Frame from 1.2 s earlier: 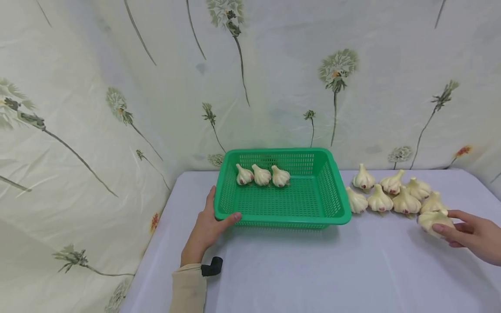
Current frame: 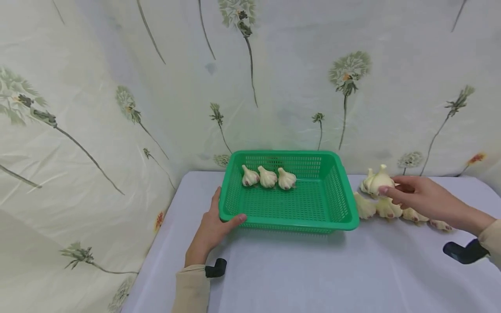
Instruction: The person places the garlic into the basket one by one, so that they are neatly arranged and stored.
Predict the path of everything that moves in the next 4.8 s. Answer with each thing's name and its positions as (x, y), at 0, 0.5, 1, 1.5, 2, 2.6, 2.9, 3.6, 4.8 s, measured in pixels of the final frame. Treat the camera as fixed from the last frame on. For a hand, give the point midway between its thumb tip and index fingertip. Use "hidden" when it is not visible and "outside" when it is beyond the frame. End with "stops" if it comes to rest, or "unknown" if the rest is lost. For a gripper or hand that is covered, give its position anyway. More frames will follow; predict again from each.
white garlic bulb: (381, 183) (338, 171) (328, 165) (322, 164) (314, 165) (307, 170) (305, 174) (305, 178) (304, 178)
right hand: (385, 187) (345, 177) (336, 169) (330, 170) (321, 171) (314, 174) (313, 178) (317, 183) (314, 190)

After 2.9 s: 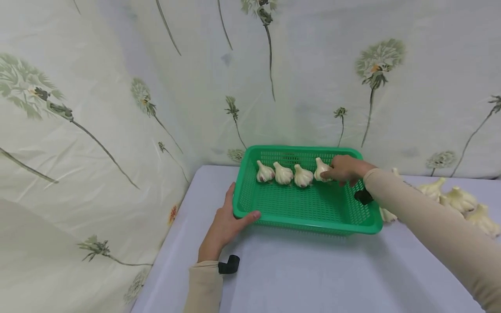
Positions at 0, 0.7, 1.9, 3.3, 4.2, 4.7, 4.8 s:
right hand: (331, 177) (335, 182) (333, 189) (382, 187) (384, 201) (387, 207) (389, 208)

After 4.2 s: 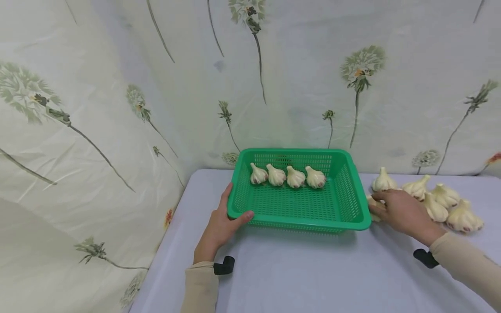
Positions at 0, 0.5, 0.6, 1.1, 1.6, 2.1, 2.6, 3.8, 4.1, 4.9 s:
white garlic bulb: (375, 210) (376, 210) (376, 210) (374, 212) (375, 214) (381, 205) (380, 185) (351, 169) (342, 168) (305, 171)
right hand: (372, 199) (376, 205) (378, 205) (378, 207) (381, 208) (386, 204) (388, 194) (357, 173) (350, 174) (314, 177)

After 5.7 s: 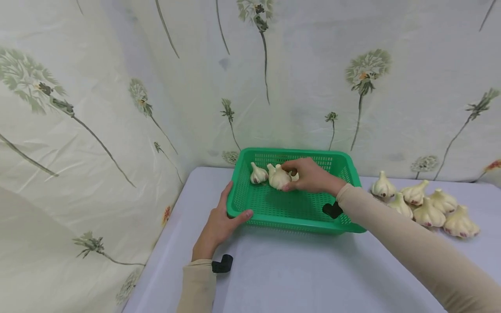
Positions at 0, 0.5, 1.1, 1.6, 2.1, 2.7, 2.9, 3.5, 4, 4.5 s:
white garlic bulb: (279, 178) (265, 183) (259, 187) (256, 189) stops
right hand: (289, 178) (275, 184) (268, 186) (266, 190) (265, 189) (264, 189) (265, 189) (281, 187) (332, 186) (385, 194)

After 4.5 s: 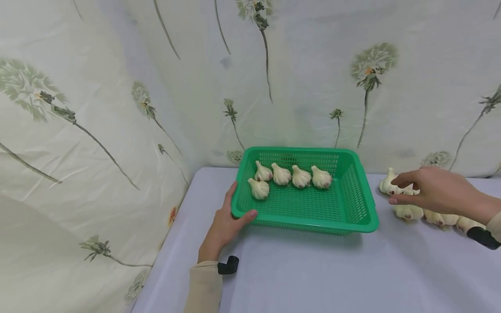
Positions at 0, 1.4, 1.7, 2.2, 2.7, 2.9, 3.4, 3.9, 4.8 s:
white garlic bulb: (408, 210) (403, 206) (402, 207) (401, 209) (402, 212) (402, 213) (405, 206) (406, 195) (386, 174)
right hand: (394, 193) (412, 210) (412, 211) (410, 213) (407, 212) (407, 213) (407, 204) (409, 192) (389, 172)

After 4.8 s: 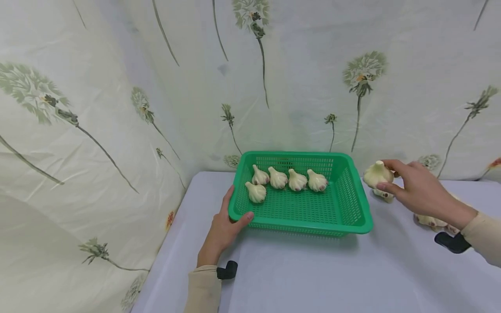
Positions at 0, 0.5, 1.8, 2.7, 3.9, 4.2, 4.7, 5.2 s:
white garlic bulb: (378, 176) (345, 171) (290, 181) (285, 195) stops
right hand: (382, 174) (352, 169) (297, 179) (292, 194) (290, 194) (294, 190) (332, 180) (387, 186)

